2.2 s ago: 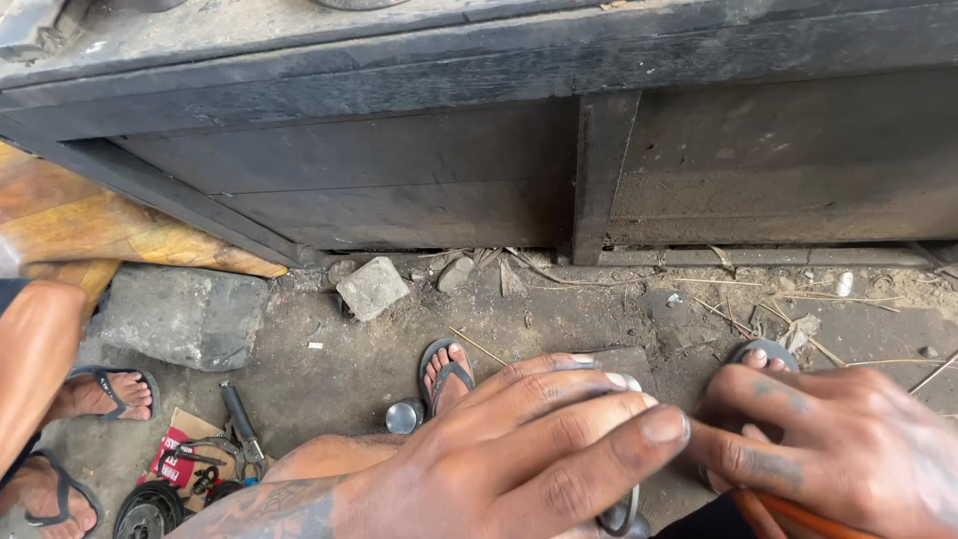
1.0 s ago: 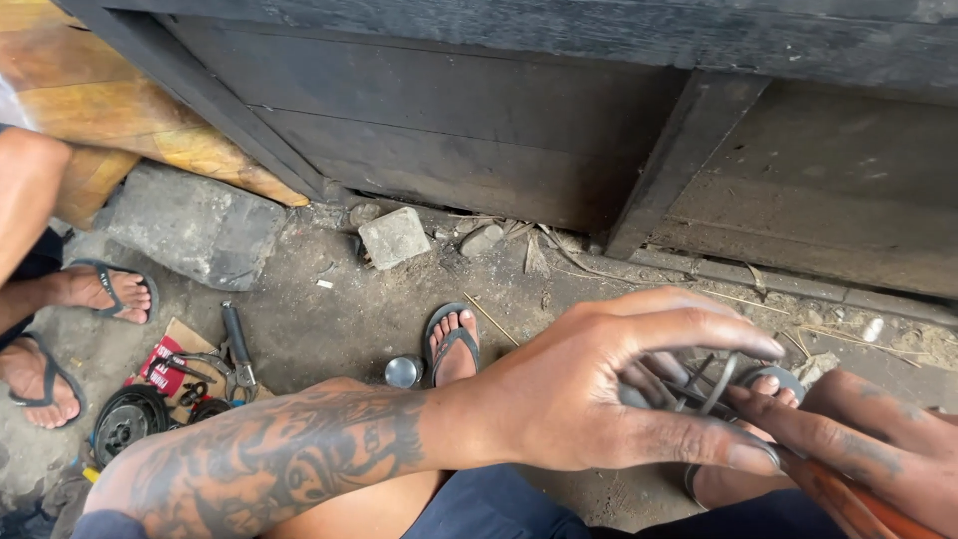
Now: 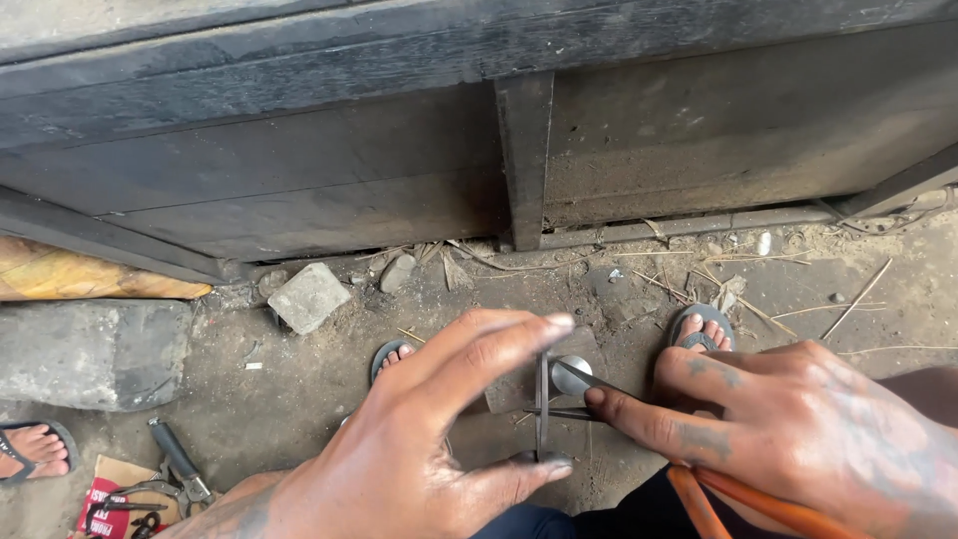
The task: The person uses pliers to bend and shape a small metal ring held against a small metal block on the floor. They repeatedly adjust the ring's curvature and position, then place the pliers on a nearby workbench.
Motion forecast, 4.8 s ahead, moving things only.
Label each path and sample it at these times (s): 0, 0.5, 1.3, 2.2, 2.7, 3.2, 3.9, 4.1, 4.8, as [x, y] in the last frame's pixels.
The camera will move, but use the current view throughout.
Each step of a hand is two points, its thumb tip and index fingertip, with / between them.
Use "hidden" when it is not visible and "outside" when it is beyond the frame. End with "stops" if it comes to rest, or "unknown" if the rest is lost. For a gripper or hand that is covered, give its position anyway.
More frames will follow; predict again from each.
orange-handled shears: [696, 472] [705, 478] [707, 429] [705, 474] [709, 477] [708, 474] [708, 480] stops
thin metal ring: [542, 404] [546, 448] [543, 444] [533, 456] [537, 469] [541, 477] [539, 477] [541, 481] [542, 491]
left hand: [567, 474]/[566, 323] [564, 517]/[563, 381] [558, 522]/[558, 373] [546, 537]/[549, 375] outside/[556, 395] outside/[561, 404] outside/[559, 405] outside/[562, 406] outside/[564, 414]
right hand: [670, 443]/[593, 389] [693, 443]/[605, 392] [678, 449]/[606, 376] [693, 453]/[608, 401] [698, 455]/[609, 403] [693, 446]/[604, 402] [687, 456]/[601, 414] [689, 455]/[602, 416] [684, 462]/[602, 418]

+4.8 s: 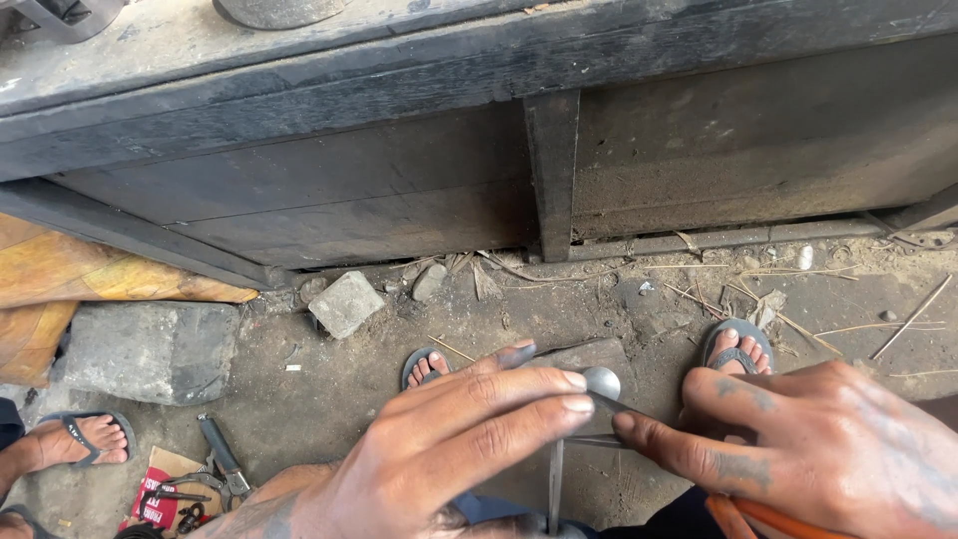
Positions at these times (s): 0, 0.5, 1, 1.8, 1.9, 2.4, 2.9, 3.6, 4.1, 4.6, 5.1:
orange-handled shears: [728, 488] [731, 488] [726, 490] [721, 440] [721, 449] [719, 438] [713, 497] [719, 486] [721, 495] [725, 486] [720, 494]
thin metal ring: [555, 472] [557, 478] [559, 475] [563, 485] [563, 482] [562, 481] [565, 482] [567, 484] [563, 480] [572, 482] [576, 490]
left hand: [536, 536]/[579, 405] [533, 538]/[578, 417] outside/[583, 411] outside/[588, 419] outside/[586, 415] outside/[579, 413] outside/[584, 425] [547, 532]/[592, 435] outside/[583, 424] outside/[592, 426] [560, 537]/[600, 440]
right hand: [704, 466]/[621, 420] [705, 462]/[623, 418] [704, 475]/[622, 418] [704, 465]/[627, 405] [691, 476]/[622, 419] [698, 475]/[627, 401] [678, 485]/[607, 448] [705, 461]/[618, 401] [699, 487]/[624, 415] [708, 467]/[626, 405] [708, 467]/[623, 408]

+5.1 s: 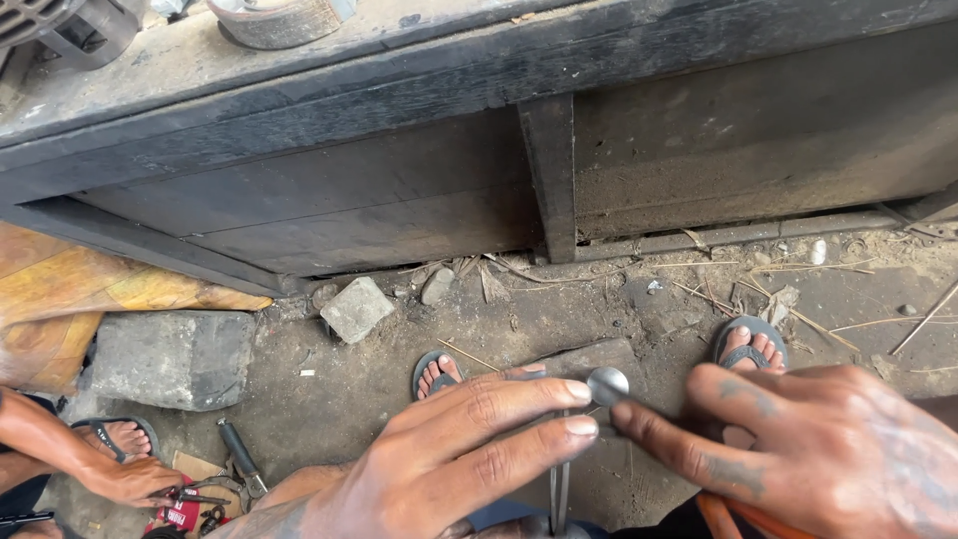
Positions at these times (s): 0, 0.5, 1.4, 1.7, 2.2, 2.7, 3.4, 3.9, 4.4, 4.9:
orange-handled shears: [716, 488] [713, 498] [707, 436] [713, 463] [730, 507] [787, 411] [951, 314] [910, 311] [876, 305] [915, 306]
thin metal ring: [558, 482] [553, 472] [546, 464] [553, 469] [552, 454] [521, 414] [537, 243] outside outside outside
left hand: [540, 527]/[584, 434] [546, 530]/[572, 413] [536, 527]/[560, 398] [533, 530]/[567, 407] [556, 531]/[569, 386] [491, 419]/[545, 343] [584, 324]/[574, 169] outside outside outside
right hand: [704, 462]/[618, 405] [694, 472]/[613, 414] [690, 470]/[616, 407] [692, 473]/[619, 405] [680, 506]/[614, 460] [762, 413]/[689, 379] [906, 313]/[858, 251] [862, 304]/[799, 257] [819, 293]/[761, 247] [840, 292]/[786, 252]

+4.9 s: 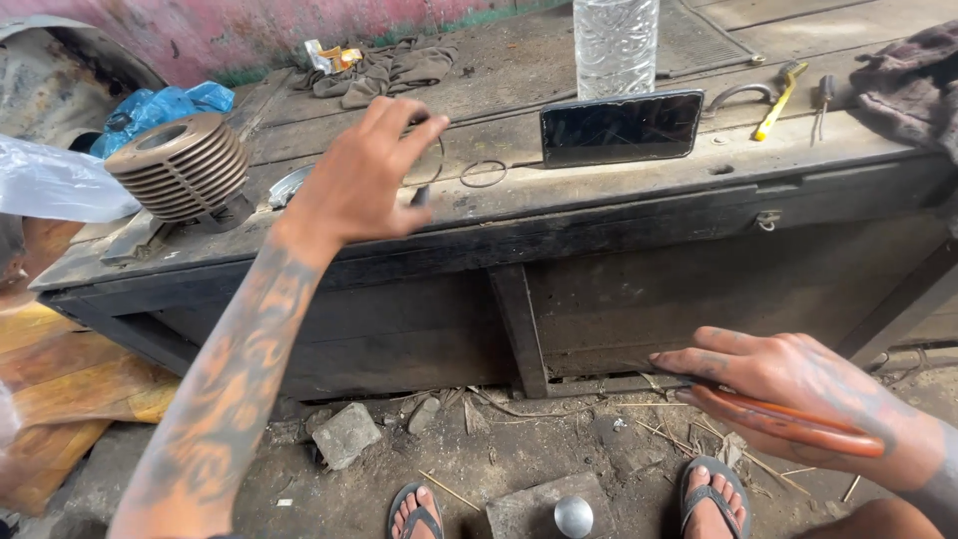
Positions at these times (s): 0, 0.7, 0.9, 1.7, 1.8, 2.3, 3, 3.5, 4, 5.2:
orange-handled shears: [733, 404] [650, 446] [608, 479] [565, 513] [567, 516] [576, 526] [564, 492] [572, 500] [582, 497] [602, 482]
thin metal ring: [421, 159] [380, 416] [364, 424] [396, 462] [399, 464] [416, 452] [423, 439] [420, 436] [409, 428] [419, 416]
left hand: [433, 206]/[440, 118] [437, 472]/[451, 409] [421, 489]/[455, 427] [462, 521]/[478, 512] [462, 524]/[477, 515] [484, 525]/[480, 504] [464, 501]/[491, 491] [454, 504]/[487, 493] [447, 483]/[479, 465] [454, 487]/[478, 479]
right hand: [688, 395]/[657, 369] [627, 436]/[588, 396] [589, 463]/[548, 425] [537, 504]/[521, 496] [542, 507]/[522, 502] [540, 538]/[509, 513] [525, 512]/[504, 518] [536, 513]/[517, 526] [545, 499]/[527, 477] [577, 476]/[542, 454]

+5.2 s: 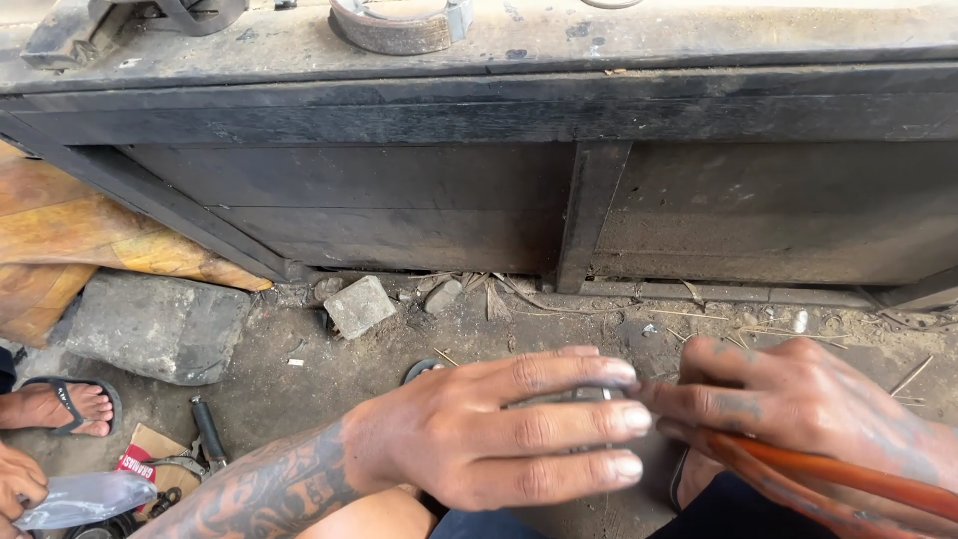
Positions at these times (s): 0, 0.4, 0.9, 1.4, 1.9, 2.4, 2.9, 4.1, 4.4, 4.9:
orange-handled shears: [726, 445] [722, 460] [725, 461] [722, 458] [722, 459] [721, 455] [721, 450] [713, 460] [716, 472] [713, 439]
thin metal ring: [608, 407] [597, 412] [598, 407] [599, 408] [604, 419] [609, 424] [609, 429] [610, 432] [613, 428] [590, 417]
left hand: [587, 467]/[631, 466] [571, 443]/[613, 437] [561, 457]/[621, 451] [569, 453]/[617, 445] [582, 472]/[628, 467] [586, 484]/[631, 479] [590, 493]/[627, 489] [579, 480]/[632, 480] [589, 482]/[635, 478] [585, 467]/[612, 399]
right hand: [690, 430]/[643, 396] [683, 458]/[632, 392] [675, 466]/[645, 406] [688, 438]/[638, 399] [675, 465]/[643, 430] [673, 462]/[641, 414] [668, 470]/[632, 420] [669, 456]/[635, 426] [669, 469]/[653, 457] [668, 446]/[637, 384]

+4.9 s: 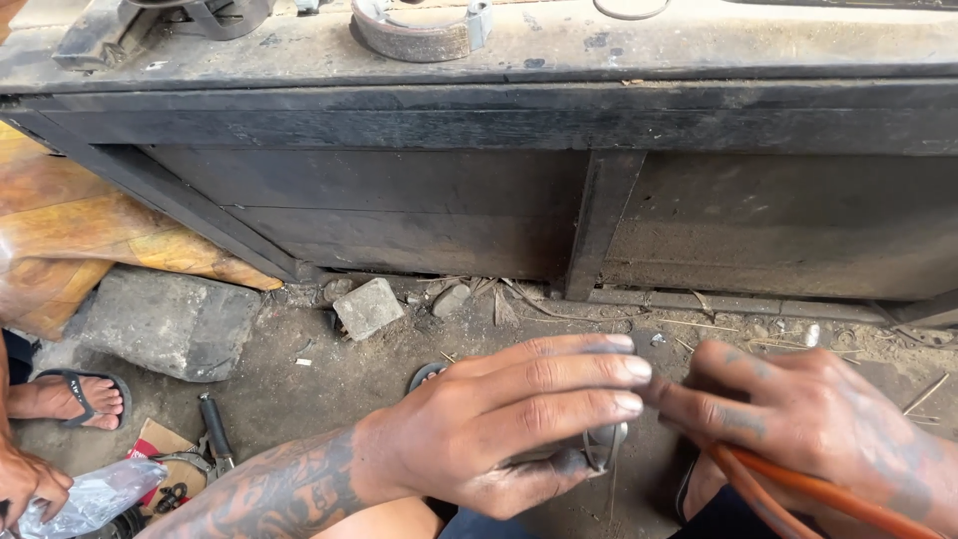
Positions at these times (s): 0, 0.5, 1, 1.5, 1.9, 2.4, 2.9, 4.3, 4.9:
orange-handled shears: [726, 452] [733, 452] [726, 441] [711, 448] [734, 448] [732, 460] [727, 459] [727, 437] [724, 430]
thin metal ring: [605, 425] [602, 410] [590, 398] [610, 400] [617, 411] [629, 431] [620, 434] [606, 373] [612, 409]
left hand: [598, 475]/[627, 408] [605, 474]/[630, 394] [593, 466]/[629, 379] [617, 467]/[644, 358] [611, 461]/[637, 390] [617, 485]/[650, 406] [606, 494]/[641, 407] [623, 444]/[626, 308] [640, 473]/[634, 346]
right hand: [680, 457]/[649, 394] [698, 439]/[651, 362] [676, 449]/[650, 354] [698, 424]/[652, 373] [676, 463]/[628, 435] [673, 487]/[650, 399] [696, 446]/[639, 406] [686, 429]/[628, 403] [697, 429]/[642, 374]

